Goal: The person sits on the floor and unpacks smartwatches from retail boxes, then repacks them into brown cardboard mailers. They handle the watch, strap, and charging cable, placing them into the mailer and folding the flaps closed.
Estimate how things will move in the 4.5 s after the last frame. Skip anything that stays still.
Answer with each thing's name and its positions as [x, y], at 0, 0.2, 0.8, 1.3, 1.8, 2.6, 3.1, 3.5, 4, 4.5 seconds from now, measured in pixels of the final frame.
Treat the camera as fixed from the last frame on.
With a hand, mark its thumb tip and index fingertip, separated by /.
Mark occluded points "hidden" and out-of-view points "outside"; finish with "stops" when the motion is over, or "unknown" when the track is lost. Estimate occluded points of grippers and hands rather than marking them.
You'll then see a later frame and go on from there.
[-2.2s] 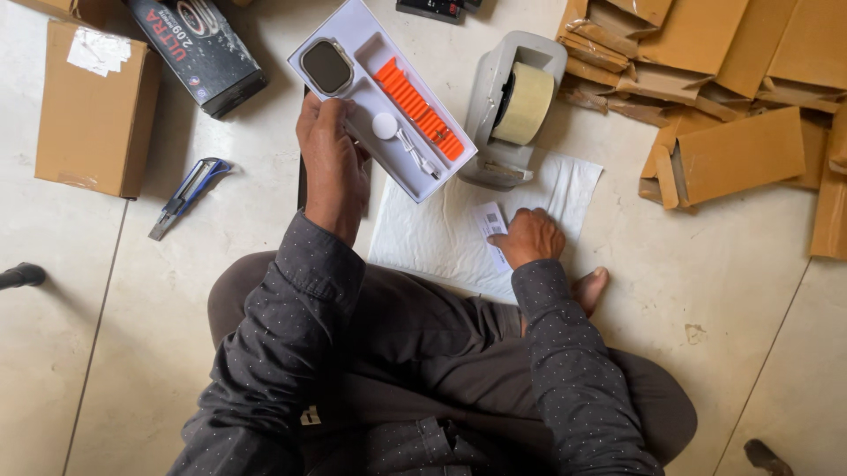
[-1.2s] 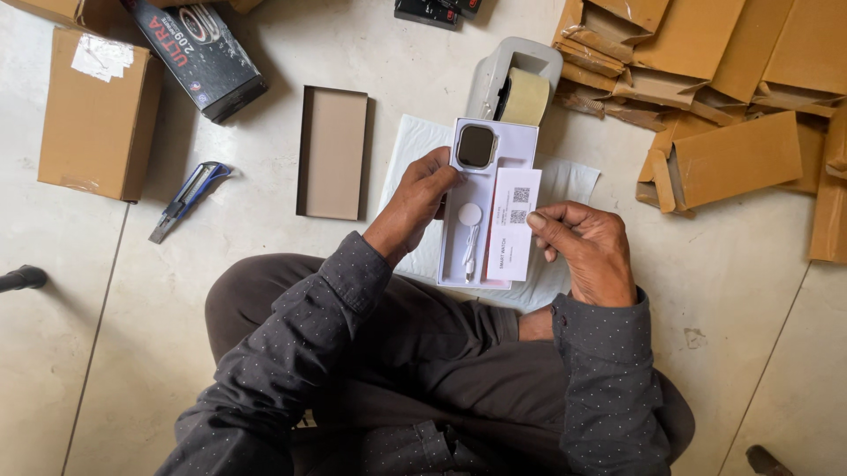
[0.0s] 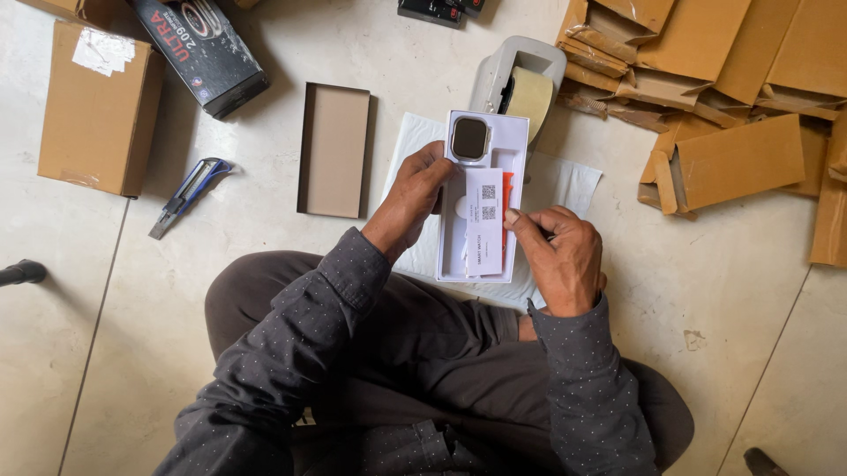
white box tray with smartwatch and orange strap: [482, 197] [480, 194] [483, 198] [524, 165] [552, 198] [596, 215] [591, 250] [588, 308] hidden hidden
white QR code leaflet: [484, 222] [479, 221] [460, 215] [500, 156] [530, 185] [573, 201] [566, 241] hidden hidden hidden
black ULTRA watch box lid: [333, 151] [333, 151] [333, 151] [333, 151] [357, 135] [430, 164] [548, 207] [641, 301] [630, 293] [566, 225]
left hand: [453, 163]/[461, 172] [451, 160]/[460, 167] [448, 152]/[460, 146] [334, 133]/[275, 110] [309, 125]/[288, 116] [413, 193]/[373, 125] [510, 252]/[508, 145] [588, 358]/[649, 266] [577, 385]/[696, 346] [549, 316]/[546, 251]
right hand: [511, 218]/[514, 224] [502, 223]/[511, 231] [507, 209]/[499, 201] [533, 194]/[523, 190] [556, 231]/[546, 220] [595, 246]/[584, 233] [588, 286]/[578, 267] [594, 326]/[586, 303] [616, 393]/[620, 346] [606, 312]/[591, 290]

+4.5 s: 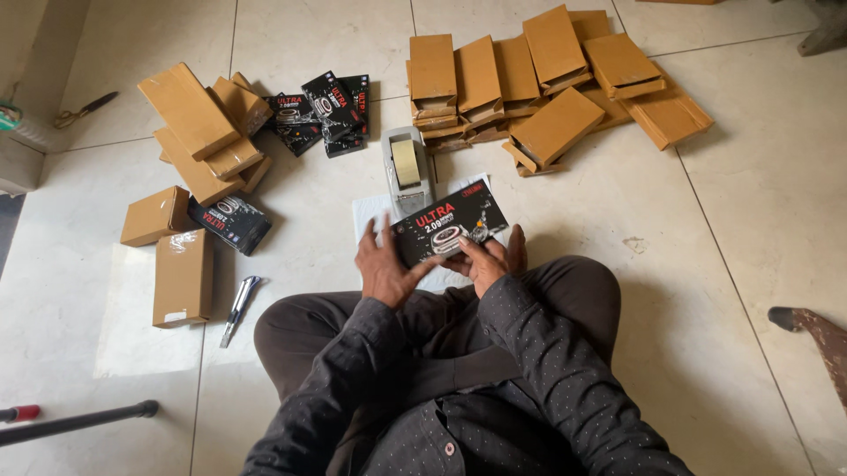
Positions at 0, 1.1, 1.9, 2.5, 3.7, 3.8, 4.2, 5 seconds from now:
black ULTRA watch box lid: [450, 225] [386, 252] [376, 254] [376, 254] [376, 254] [376, 254] [376, 254] [404, 244]
brown cardboard mailer: [557, 128] [557, 128] [557, 128] [500, 145] [364, 236] stops
left hand: [435, 262]/[387, 215] [342, 238]/[323, 234] [427, 288]/[415, 292] [413, 275]/[393, 251] [337, 232]/[343, 227] [335, 229]/[335, 226] [353, 236]/[324, 217] [320, 211]/[337, 217]
right hand: [463, 238]/[453, 235] [425, 239]/[424, 222] [517, 164]/[517, 167] [523, 143]/[522, 138] [369, 214]/[367, 199] [365, 220]/[367, 202] [367, 223]/[376, 189] [415, 199]/[401, 211]

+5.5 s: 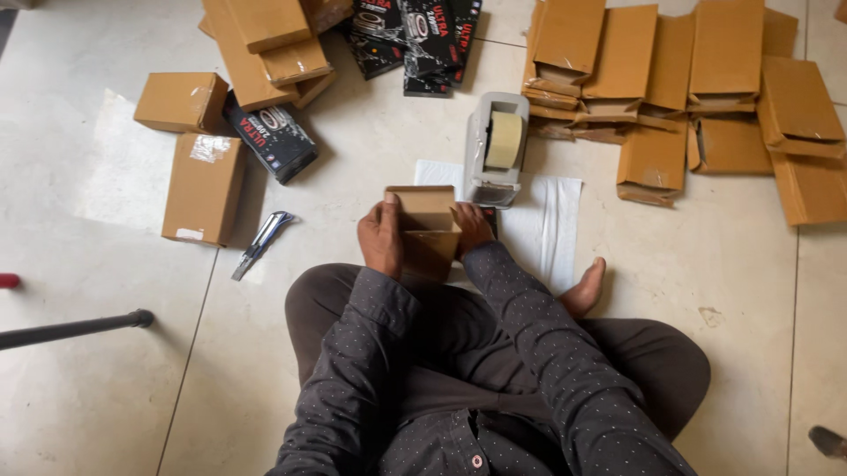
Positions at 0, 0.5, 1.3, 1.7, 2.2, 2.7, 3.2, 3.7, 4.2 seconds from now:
black ULTRA watch box lid: [482, 225] [469, 253] [542, 192] [519, 202] [473, 235] hidden hidden hidden hidden
brown cardboard mailer: [425, 234] [428, 249] [489, 272] [483, 274] [484, 265] [499, 266] [488, 341] [501, 342] [510, 345]
left hand: [387, 195]/[401, 205] [393, 210]/[405, 213] [459, 218]/[465, 214] [448, 216]/[464, 226] [441, 218]/[463, 226] [498, 239]/[487, 201] [461, 262]/[464, 267] [489, 264]/[472, 261] [493, 269]/[493, 263]
right hand: [456, 231]/[451, 199] [463, 277]/[476, 252] [537, 234]/[553, 208] [521, 245]/[536, 235] [480, 275]/[488, 249] [523, 236]/[532, 208] [501, 284]/[524, 261] [556, 272]/[556, 270] [545, 282]/[536, 267]

